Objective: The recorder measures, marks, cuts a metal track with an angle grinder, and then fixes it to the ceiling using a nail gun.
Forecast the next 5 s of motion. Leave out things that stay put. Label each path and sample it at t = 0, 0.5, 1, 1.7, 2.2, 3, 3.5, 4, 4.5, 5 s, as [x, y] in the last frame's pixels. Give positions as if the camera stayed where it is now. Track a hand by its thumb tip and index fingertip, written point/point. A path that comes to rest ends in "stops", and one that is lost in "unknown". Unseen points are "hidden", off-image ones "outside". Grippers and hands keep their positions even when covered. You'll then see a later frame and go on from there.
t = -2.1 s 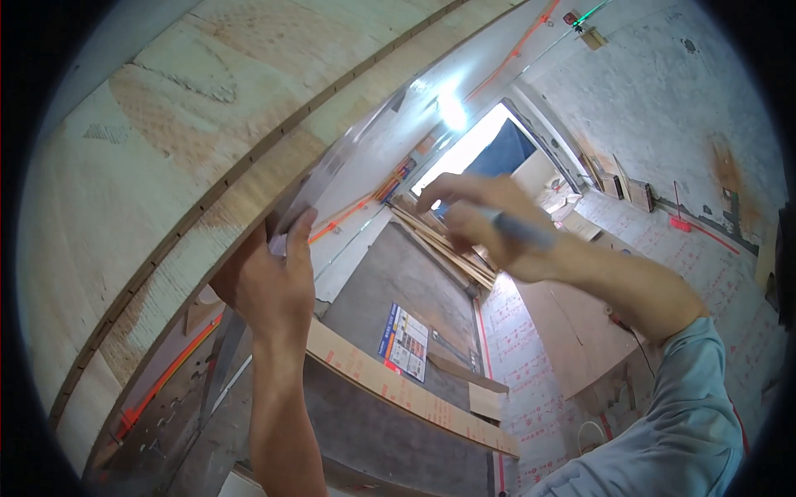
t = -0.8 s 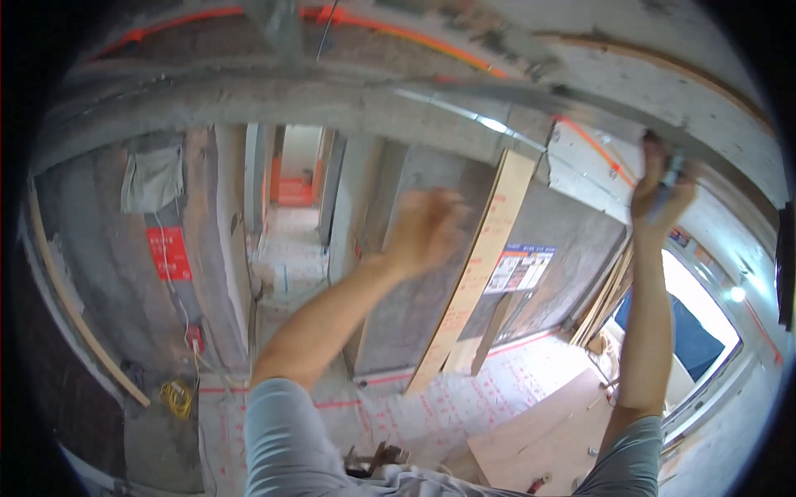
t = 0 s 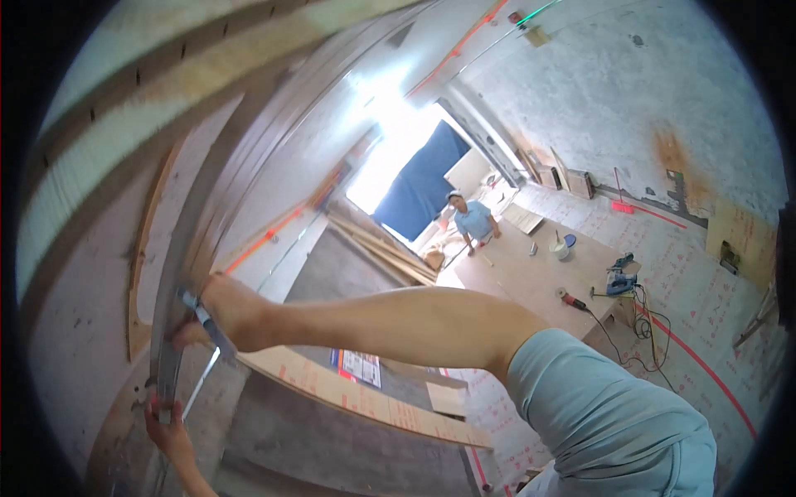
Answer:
long silver metal track: [187, 267] [189, 234] [186, 225] [183, 257] [187, 246] [196, 246] [192, 252] stops
white marker pen: [209, 323] [253, 224] [246, 212] [252, 206] [250, 211] outside outside outside outside outside
left hand: [177, 405]/[151, 394] [175, 403]/[155, 394] [171, 389]/[156, 385] [231, 402]/[205, 405] [200, 275]/[164, 257] [200, 279]/[171, 290] [201, 280]/[176, 296] stops
right hand: [183, 348]/[181, 337] [190, 249]/[197, 253] [194, 244]/[205, 241] [195, 242]/[210, 235] [204, 243]/[202, 214] outside outside outside outside outside

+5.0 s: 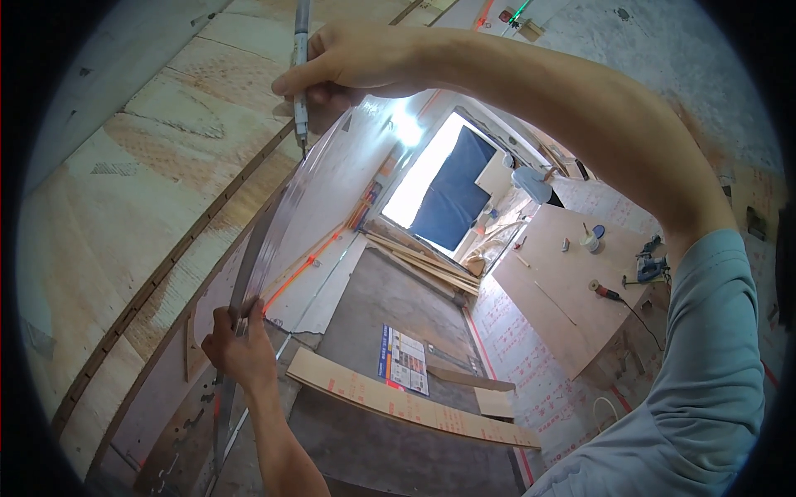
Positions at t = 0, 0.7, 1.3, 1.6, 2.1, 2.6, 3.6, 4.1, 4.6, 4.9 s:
long silver metal track: [246, 283] [247, 282] [245, 284] [246, 282] [252, 294] [248, 296] [235, 344] [368, 383] [531, 405] [564, 431]
white marker pen: [300, 81] [314, 65] [357, 42] [343, 42] [325, 170] [322, 259] [208, 296] [570, 371] [674, 367] [731, 337]
left hand: [258, 303]/[237, 317] [259, 302]/[238, 315] [258, 303]/[236, 319] [255, 304]/[234, 319] [276, 293]/[251, 300] [272, 303]/[247, 310] [240, 412]/[230, 410] [324, 414]/[316, 397] [522, 440]/[510, 436] [557, 466]/[542, 461]
right hand: [271, 91]/[301, 105] [295, 72]/[314, 87] [336, 42]/[359, 47] [325, 42]/[347, 48] [438, 94]/[450, 113] [316, 236]/[299, 246] [232, 248]/[224, 269] [400, 293]/[399, 308] [664, 361]/[665, 368] [726, 343]/[732, 348]

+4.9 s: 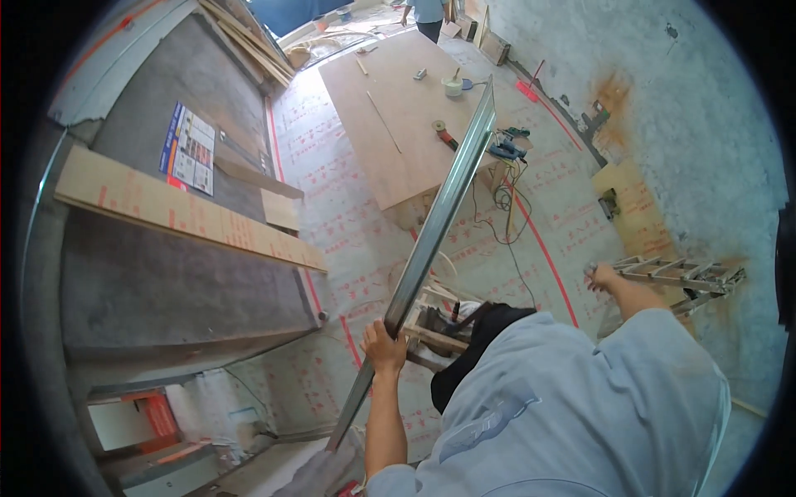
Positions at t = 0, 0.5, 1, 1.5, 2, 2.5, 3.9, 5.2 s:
long silver metal track: [410, 286] [419, 287] [434, 285] [434, 296] [426, 293] [434, 299] hidden [360, 192]
white marker pen: [592, 272] [616, 294] [527, 340] [535, 378] [534, 371] [526, 382] [450, 429] [361, 252]
left hand: [401, 329]/[382, 320] [415, 317]/[399, 303] [422, 327]/[405, 313] [416, 332]/[404, 315] [412, 321]/[401, 308] [415, 331]/[403, 312] unknown
right hand: [586, 273]/[590, 282] [609, 284]/[612, 289] [523, 342]/[529, 335] [527, 381]/[532, 365] [528, 371]/[531, 366] [518, 377]/[517, 373] [462, 424]/[465, 424] [364, 250]/[364, 250]

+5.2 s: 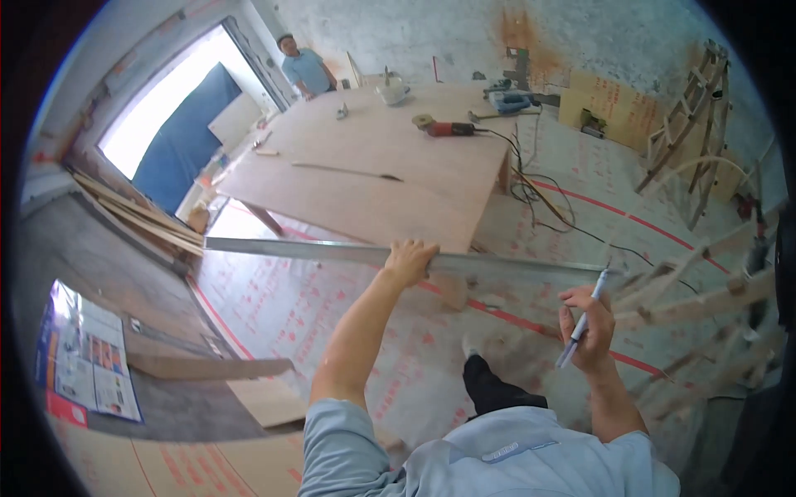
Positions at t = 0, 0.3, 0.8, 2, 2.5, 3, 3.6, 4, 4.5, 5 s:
long silver metal track: [404, 258] [390, 250] [389, 239] [431, 245] [432, 248] [384, 248] [374, 236] [385, 219] [393, 213] [393, 213]
white marker pen: [583, 319] [484, 220] [426, 177] [411, 160] stops
red and black angle grinder: [443, 128] [443, 128] [443, 128] [443, 128] [443, 128] [443, 128] [449, 126] [509, 142] [496, 214] [470, 184]
left hand: [431, 281]/[438, 256] [388, 256]/[396, 238] [383, 234]/[400, 216] [412, 226]/[431, 213] [426, 233]/[445, 217] [366, 235]/[379, 221] [357, 224]/[370, 212] [376, 216]/[388, 203] [475, 240]/[499, 253] [471, 199]/[481, 210]
right hand: [570, 314]/[577, 311] [475, 220]/[477, 211] [428, 179]/[430, 179] [550, 170]/[556, 168] [657, 253]/[663, 248] [486, 157]/[488, 139] [481, 143]/[482, 134] [519, 186]/[543, 187] [469, 250]/[489, 252] [447, 254]/[452, 244]

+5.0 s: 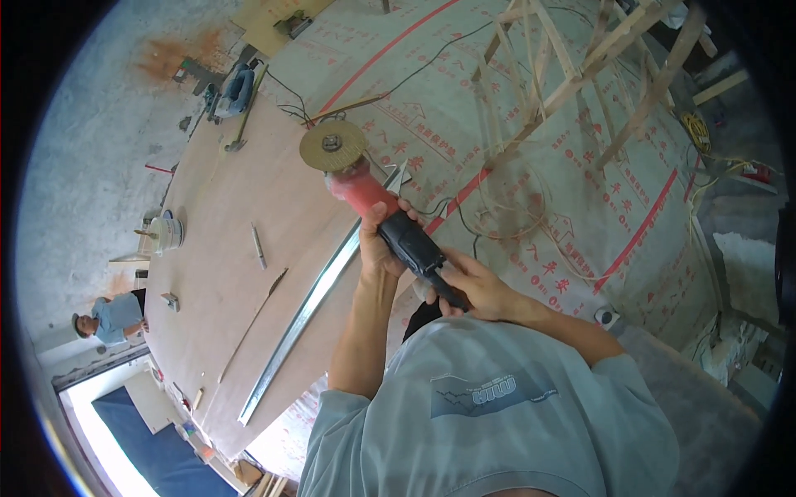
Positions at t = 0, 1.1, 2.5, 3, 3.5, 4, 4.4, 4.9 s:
long silver metal track: [317, 292] [317, 292] [369, 256] [376, 256] stops
red and black angle grinder: [371, 201] [386, 208] [401, 188] [398, 186] stops
left hand: [382, 205]/[396, 197] [398, 235]/[388, 210] [380, 262]/[364, 244] [383, 264]/[368, 245] stops
right hand: [445, 269]/[425, 254] [402, 247]/[416, 217] [380, 209]/[410, 201] [382, 206]/[413, 198] stops

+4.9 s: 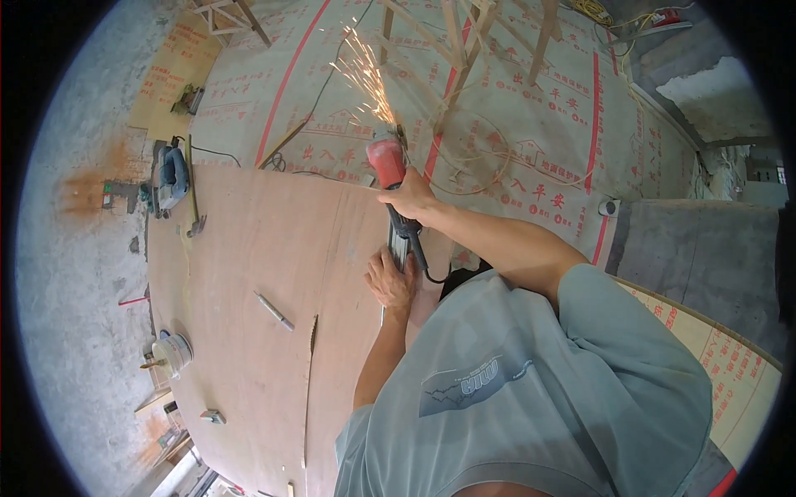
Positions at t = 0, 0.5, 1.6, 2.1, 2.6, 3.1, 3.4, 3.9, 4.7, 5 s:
red and black angle grinder: [389, 166] [390, 172] [391, 172] [390, 177] [393, 183] [391, 176] stops
right hand: [379, 197]/[402, 179] [381, 201]/[403, 186] [382, 206]/[399, 184] [383, 211]/[399, 192] [389, 215]/[404, 203] [382, 208]/[400, 195] [382, 210]/[401, 198] [379, 203]/[397, 195] [378, 206]/[399, 195] [382, 208]/[400, 201]

